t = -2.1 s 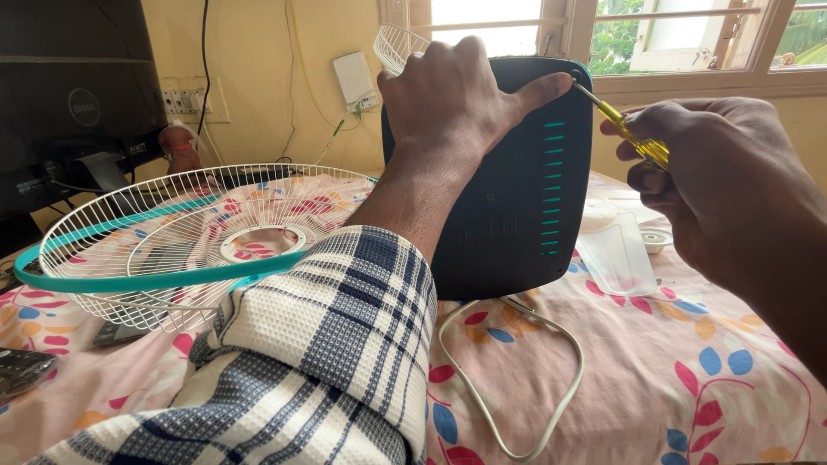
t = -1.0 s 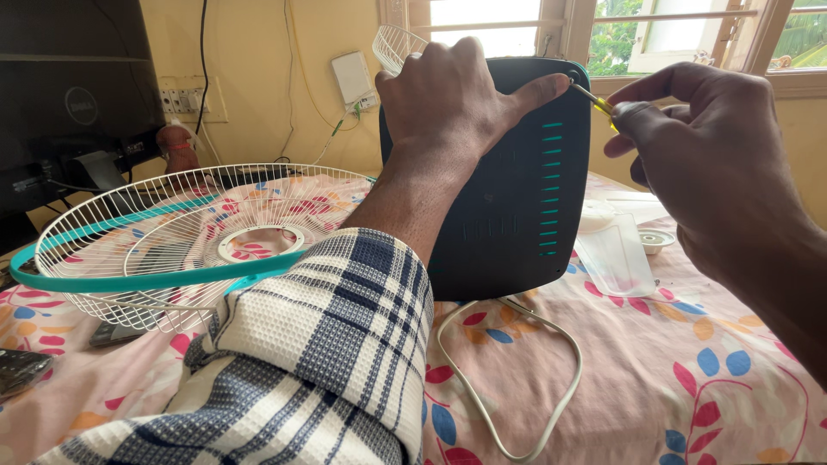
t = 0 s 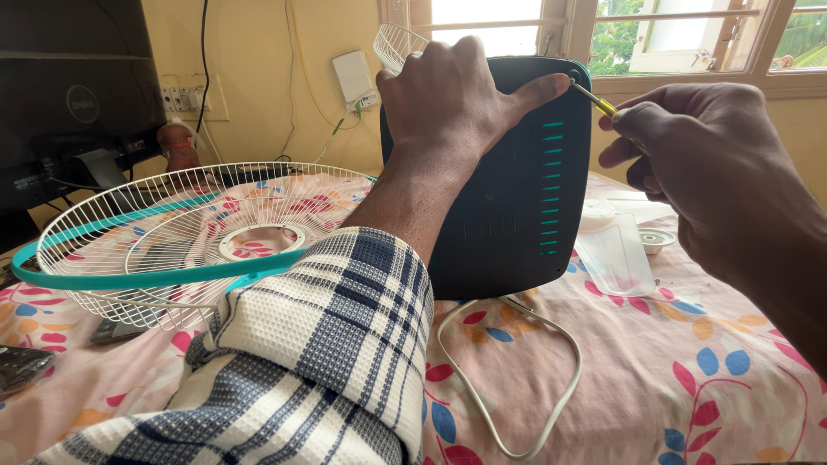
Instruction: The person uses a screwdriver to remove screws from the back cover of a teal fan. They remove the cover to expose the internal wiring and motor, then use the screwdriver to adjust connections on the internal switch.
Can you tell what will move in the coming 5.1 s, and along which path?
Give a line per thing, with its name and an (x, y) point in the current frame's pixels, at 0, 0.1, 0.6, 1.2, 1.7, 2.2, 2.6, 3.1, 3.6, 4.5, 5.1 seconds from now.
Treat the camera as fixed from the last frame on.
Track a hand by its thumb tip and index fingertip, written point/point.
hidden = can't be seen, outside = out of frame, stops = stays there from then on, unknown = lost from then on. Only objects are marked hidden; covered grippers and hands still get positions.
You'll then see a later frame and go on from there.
yellow-handled screwdriver: (612, 114) (609, 110) (620, 126) (624, 119) (615, 120) (637, 125) (634, 97) (626, 117) (643, 102) (617, 113) (634, 118)
right hand: (619, 117)/(602, 133) (618, 118)/(606, 119) (605, 141)/(589, 97) (623, 138)/(623, 122) (624, 130)/(607, 141) (649, 106)/(626, 121) (630, 109)/(625, 97) (634, 127)/(610, 97) (635, 121)/(636, 78) (617, 118)/(633, 120) (617, 134)/(624, 107)

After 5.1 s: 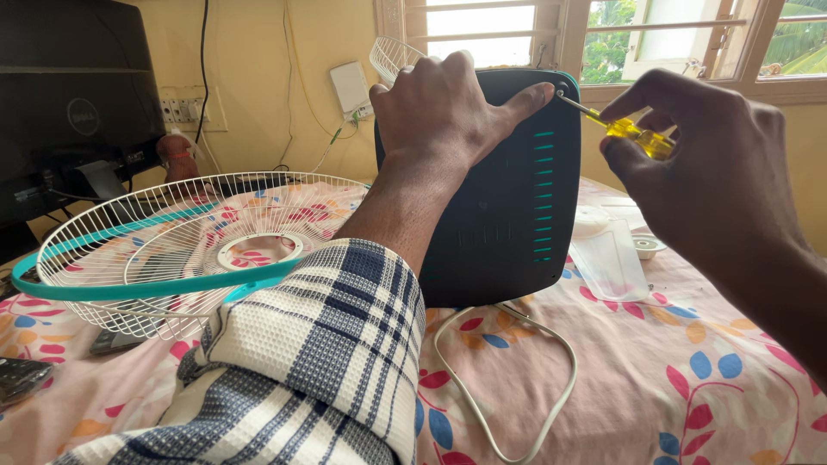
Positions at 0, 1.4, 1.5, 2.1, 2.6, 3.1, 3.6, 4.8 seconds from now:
yellow-handled screwdriver: (620, 128) (598, 304) stops
black rubber foot: (562, 89) (562, 89) (562, 89) (558, 92) (573, 113) (551, 181) (550, 200) (544, 231)
small metal screw: (560, 93) (559, 93) (559, 93) hidden hidden hidden hidden (537, 237)
left hand: (550, 95)/(464, 94) (549, 96)/(463, 88) (546, 97)/(462, 92) (541, 105)/(463, 84) (543, 105)/(462, 82) (517, 148)/(457, 32) (522, 189)/(500, 130) (530, 242)/(530, 226)
right hand: (607, 143)/(614, 116) (601, 108)/(609, 83) (571, 111)/(577, 79) (560, 110)/(574, 93) (572, 124)/(582, 110) (558, 197)/(558, 184) (558, 210)/(557, 197) (570, 224)/(541, 222)

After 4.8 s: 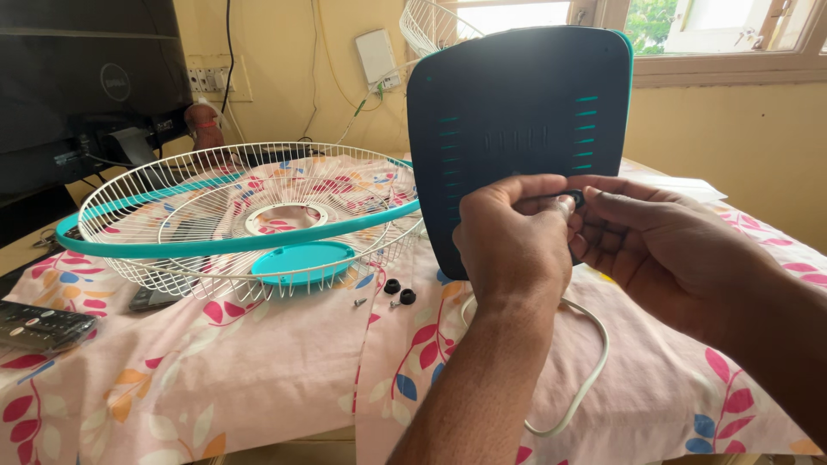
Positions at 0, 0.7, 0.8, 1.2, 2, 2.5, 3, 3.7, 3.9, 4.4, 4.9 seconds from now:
black vented base cover: (517, 152) (517, 152) (517, 152) (517, 152) (517, 152) (517, 152) (517, 152) (525, 154) (525, 151) (518, 155) (607, 150)
black rubber foot: (575, 199) (504, 250) (477, 257) (409, 286) (439, 267) (379, 303) stops
small metal screw: (569, 201) hidden hidden hidden hidden hidden hidden (341, 306) stops
left hand: (561, 206)/(561, 191) (398, 294)/(392, 256) (356, 312)/(358, 275) (313, 315)/(324, 298) (443, 277)/(441, 253) (369, 316)/(360, 287) (367, 296)/(360, 275) (456, 198)/(418, 175) (445, 196)/(415, 172) (423, 207)/(414, 192) (449, 177)/(472, 219)
right hand: (603, 191)/(571, 190) (519, 240)/(507, 236) (488, 247)/(470, 247) (411, 286)/(404, 285) (453, 264)/(448, 269) (473, 272)/(461, 278) (498, 262)/(481, 268) (603, 197)/(619, 178) (601, 198)/(621, 176) (609, 208)/(619, 191) (726, 168)/(739, 156)

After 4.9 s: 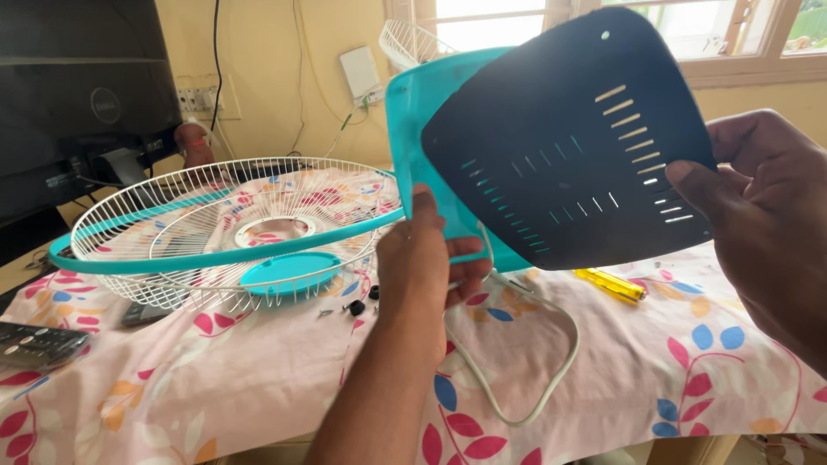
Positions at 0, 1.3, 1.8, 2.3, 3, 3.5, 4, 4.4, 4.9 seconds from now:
yellow-handled screwdriver: (605, 283) (605, 283) (605, 283) (605, 283) (612, 280) (652, 238) (654, 212) (551, 188) (510, 160)
black vented base cover: (569, 155) (702, 242) (627, 206) (611, 213) (602, 215) stops
teal table fan body: (420, 123) (420, 123) (420, 123) (420, 123) (420, 123) (420, 123) (420, 123) (420, 123) (499, 159)
left hand: (421, 184)/(448, 224) (626, 261)/(639, 254) (543, 245)/(532, 229) (570, 250)/(563, 235) (611, 307)/(589, 277) (611, 304)/(578, 265) (504, 222)/(494, 208) (407, 167)/(368, 132) (471, 148)/(432, 95)
right hand: (676, 169)/(688, 158) (815, 246)/(803, 255) (689, 219)/(670, 213) (652, 208)/(671, 188) (619, 290)/(626, 276) (680, 234)/(679, 229) (655, 227)/(687, 220) (557, 215)/(580, 208) (530, 188)/(529, 184)

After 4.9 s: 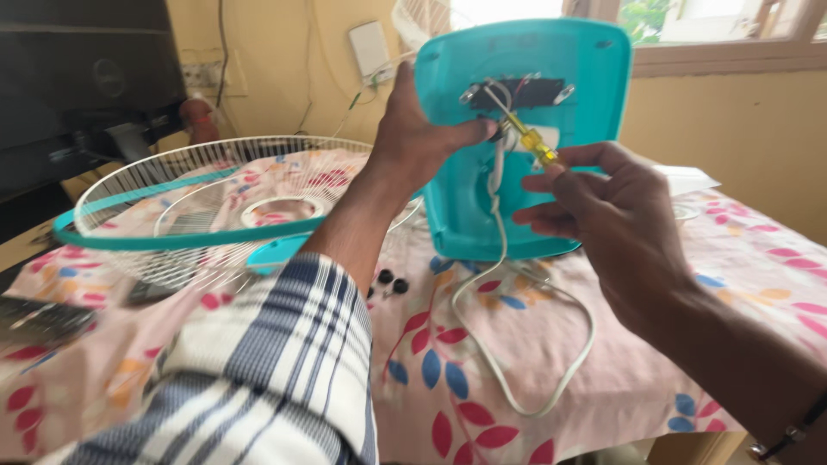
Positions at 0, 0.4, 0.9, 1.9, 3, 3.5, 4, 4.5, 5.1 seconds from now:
yellow-handled screwdriver: (534, 142) (554, 129) (528, 128) (516, 133) (523, 123) (513, 124) (519, 128) (521, 130) (520, 120)
left hand: (490, 130)/(449, 73) (505, 112)/(427, 7) (514, 107)/(460, 61) (508, 105)/(476, 72) (509, 107)/(479, 74) (508, 109)/(476, 71) (510, 106)/(475, 72) (507, 108)/(475, 71) (507, 112)/(472, 71)
right hand: (553, 172)/(550, 169) (570, 153)/(554, 145) (547, 146)/(537, 134) (547, 141)/(529, 134) (544, 125)/(532, 120) (517, 124)/(516, 120) (534, 145)/(516, 117) (533, 147)/(518, 107) (522, 121)/(516, 113)

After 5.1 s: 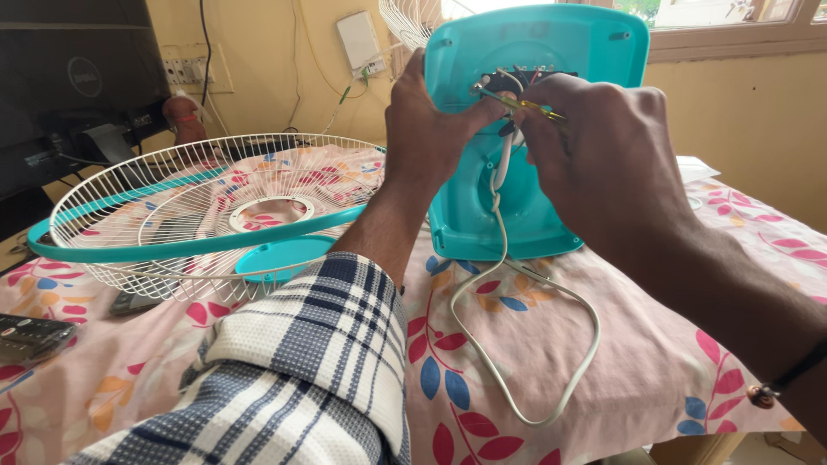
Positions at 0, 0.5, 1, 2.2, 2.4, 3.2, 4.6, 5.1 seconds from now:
yellow-handled screwdriver: (530, 110) (514, 109) (517, 117) (530, 118) (559, 127) (545, 119) (513, 131) (510, 113)
teal table fan body: (525, 136) (524, 134) (528, 136) (540, 128) (537, 133) (513, 138) stops
left hand: (506, 103)/(469, 60) (509, 99)/(471, 55) (510, 100)/(471, 61) (511, 98)/(471, 54) (513, 100)/(477, 57) (482, 105)/(458, 64) stops
right hand: (526, 112)/(519, 104) (511, 114)/(507, 93) (520, 126)/(501, 107) (528, 135)/(502, 93) (547, 151)/(541, 101) (569, 128)/(542, 132) (540, 125)/(505, 131) (531, 105)/(510, 111)

